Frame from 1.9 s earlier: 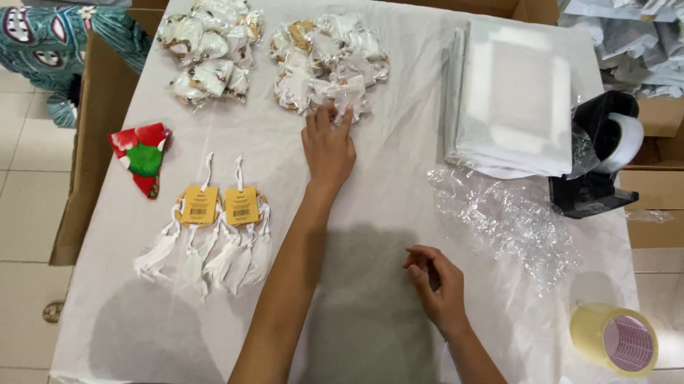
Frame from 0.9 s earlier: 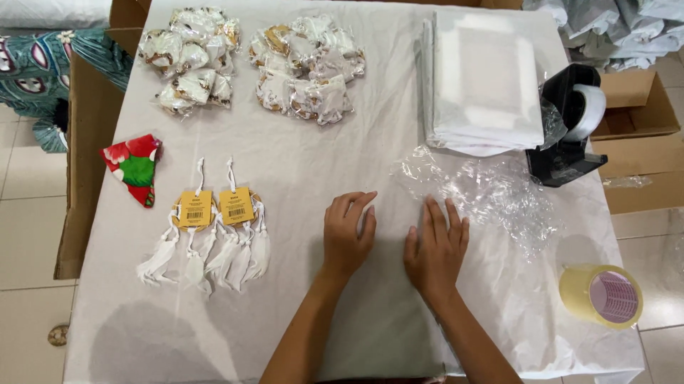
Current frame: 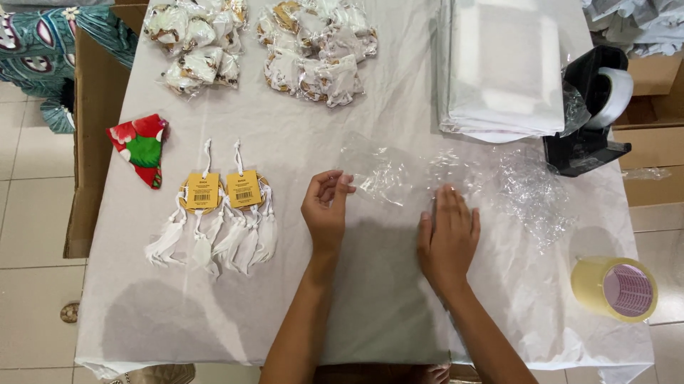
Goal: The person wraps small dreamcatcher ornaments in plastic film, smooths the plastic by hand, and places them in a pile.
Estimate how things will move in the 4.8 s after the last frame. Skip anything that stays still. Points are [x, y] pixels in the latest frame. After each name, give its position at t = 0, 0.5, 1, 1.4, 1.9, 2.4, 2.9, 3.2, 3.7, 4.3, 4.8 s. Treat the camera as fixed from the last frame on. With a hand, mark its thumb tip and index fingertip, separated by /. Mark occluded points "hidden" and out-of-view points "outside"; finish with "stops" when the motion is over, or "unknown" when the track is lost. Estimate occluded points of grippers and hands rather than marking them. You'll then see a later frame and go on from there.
small clear plastic bag: [379, 173] [389, 186] [379, 218] [373, 218] [389, 202] [413, 194] [407, 185] [405, 180] stops
left hand: [345, 177]/[343, 173] [359, 180]/[356, 177] [366, 189]/[367, 191] [357, 181]/[358, 185] [355, 179]/[351, 169] [404, 225]/[409, 201] [389, 214]/[390, 213] [383, 214]/[383, 211] [391, 215]/[390, 209] [381, 202]/[387, 198] [383, 202]/[387, 199]
right hand: [426, 214]/[439, 190] [405, 232]/[408, 208] [398, 246]/[392, 239] [399, 241]/[393, 240] [424, 228]/[413, 215] [418, 221]/[413, 218] [416, 210]/[412, 206] [413, 212]/[409, 209] [408, 212]/[403, 209] [415, 208]/[408, 197] [410, 206]/[415, 208]

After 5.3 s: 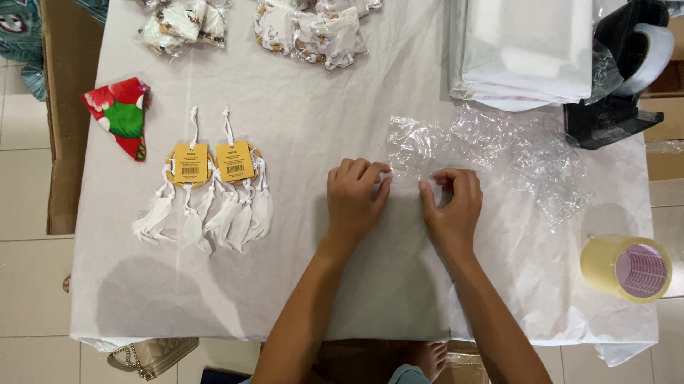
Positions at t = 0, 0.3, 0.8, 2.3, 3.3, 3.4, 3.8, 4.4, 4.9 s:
small clear plastic bag: [414, 148] [415, 149] [411, 149] [408, 140] [401, 132] [401, 132] [411, 143] [386, 173] [399, 180]
left hand: [387, 177]/[388, 171] [383, 177]/[386, 172] [374, 175]/[381, 177] [388, 185]/[398, 177] [390, 189]/[402, 157] [390, 189]/[403, 158] [412, 200]/[426, 176] [383, 168]/[375, 136] [382, 165]/[389, 141]
right hand: [422, 180]/[435, 179] [427, 185]/[437, 179] [444, 188]/[442, 178] [420, 190]/[408, 171] [421, 191]/[409, 167] [421, 191]/[410, 165] [417, 190]/[413, 162] [397, 203]/[397, 182] [395, 201]/[395, 182]

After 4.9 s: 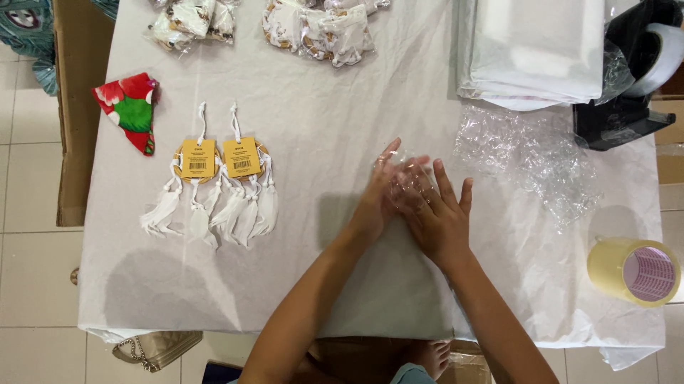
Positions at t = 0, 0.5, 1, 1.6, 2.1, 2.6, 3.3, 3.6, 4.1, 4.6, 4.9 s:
small clear plastic bag: [404, 179] [386, 184] [383, 182] [381, 175] [373, 182] stops
white dreamcatcher with yellow tag: [242, 159] [242, 159] [242, 159] [242, 159] [242, 159] [242, 159] [246, 159] [248, 163] [251, 120] [323, 210] [337, 195]
left hand: [387, 164]/[395, 139] [370, 153]/[385, 140] [364, 152]/[379, 141] [373, 161]/[373, 140] [272, 148]/[264, 136] [200, 155]/[189, 150] [249, 166]/[227, 144] [255, 170]/[229, 149] [238, 138]/[225, 126] [319, 205]/[319, 190] [327, 199]/[317, 168]
right hand: [400, 200]/[401, 181] [391, 209]/[389, 183] [403, 210]/[393, 201] [395, 201]/[405, 180] [426, 197]/[422, 196] [433, 206]/[432, 198] [375, 343]/[387, 335] [395, 328]/[408, 325] [378, 237]/[370, 231] [374, 197]/[363, 195] [342, 204]/[343, 184]

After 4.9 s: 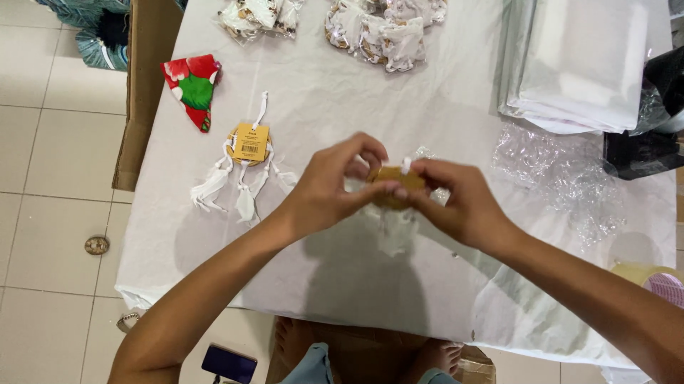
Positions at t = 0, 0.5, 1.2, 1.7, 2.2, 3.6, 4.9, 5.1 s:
small clear plastic bag: [427, 175] [427, 175] [427, 175] [427, 175] [427, 175] [427, 175] [427, 175] [449, 179]
white dreamcatcher with yellow tag: [397, 186] [364, 189] [361, 236] [364, 223] [370, 224] [365, 242] [489, 210] [487, 211]
left hand: [395, 186]/[386, 157] [323, 146]/[375, 195] [372, 186]/[381, 171] [353, 168]/[395, 198] [356, 167]/[403, 214] [359, 186]/[408, 225] [416, 228]/[469, 172] [427, 227]/[465, 170]
right hand: [399, 195]/[401, 177] [381, 185]/[371, 185] [377, 241]/[365, 241] [379, 220]/[372, 208] [376, 215]/[380, 161] [374, 234]/[364, 227] [501, 209]/[512, 198] [499, 210]/[511, 199]

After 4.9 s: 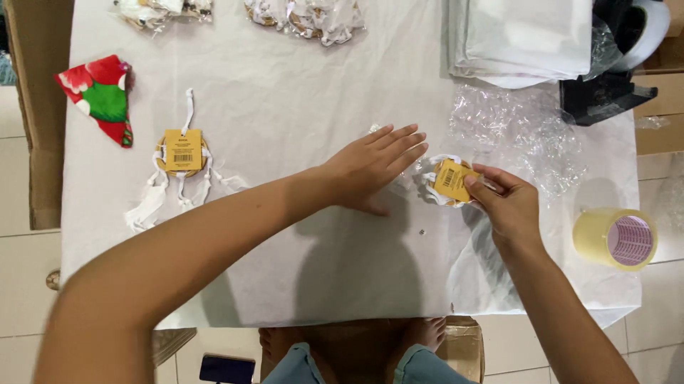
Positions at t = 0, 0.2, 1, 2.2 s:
white dreamcatcher with yellow tag: [453, 181] [452, 183] [429, 180] [422, 178]
left hand: [381, 214]/[425, 147] [392, 210]/[422, 145] [406, 208]/[413, 149] [394, 199]/[408, 169]
right hand: [465, 180]/[475, 165] [463, 181]/[474, 167] [441, 175]/[453, 167] [435, 170]/[443, 167]

